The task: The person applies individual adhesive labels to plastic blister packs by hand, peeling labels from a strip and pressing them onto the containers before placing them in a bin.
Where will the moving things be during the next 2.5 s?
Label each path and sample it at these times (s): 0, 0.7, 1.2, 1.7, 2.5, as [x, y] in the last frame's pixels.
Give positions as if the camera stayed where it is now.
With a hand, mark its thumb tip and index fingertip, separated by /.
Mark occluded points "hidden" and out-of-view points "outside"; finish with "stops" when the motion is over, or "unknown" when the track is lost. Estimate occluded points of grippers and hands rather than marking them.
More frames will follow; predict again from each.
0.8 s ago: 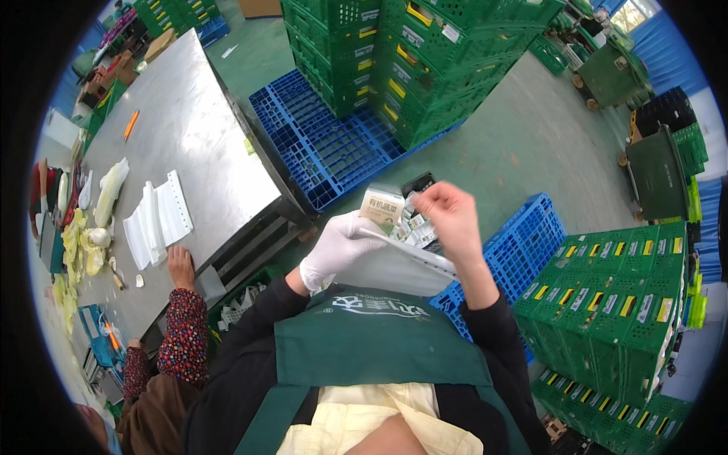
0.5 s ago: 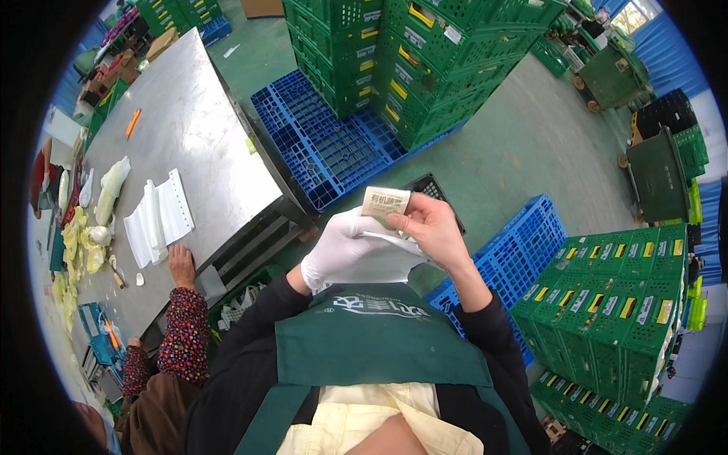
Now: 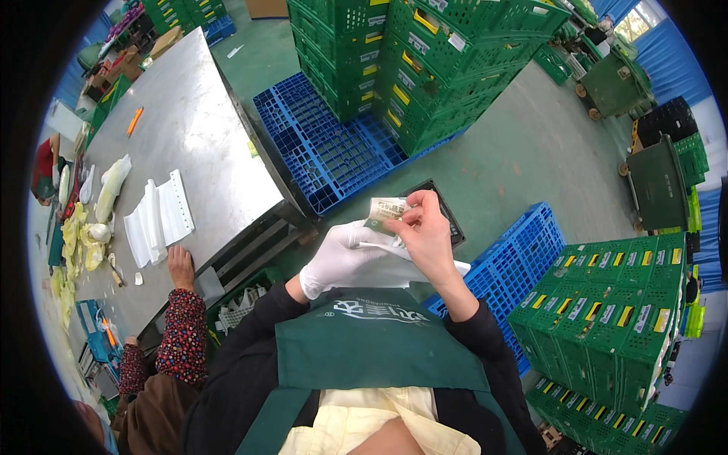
translucent plastic bag: [396, 268] [377, 281] [375, 299] [334, 300] [196, 350]
strip of adhesive labels: [388, 213] [374, 248] [373, 278] [400, 221] [534, 157]
left hand: [381, 253]/[389, 243] [359, 274]/[363, 265] [353, 296]/[354, 287] [275, 307]/[271, 301] [169, 356]/[164, 351]
right hand: [394, 219]/[407, 203] [369, 251]/[383, 242] [354, 279]/[358, 275] [378, 166]/[379, 178] [545, 137]/[539, 143]

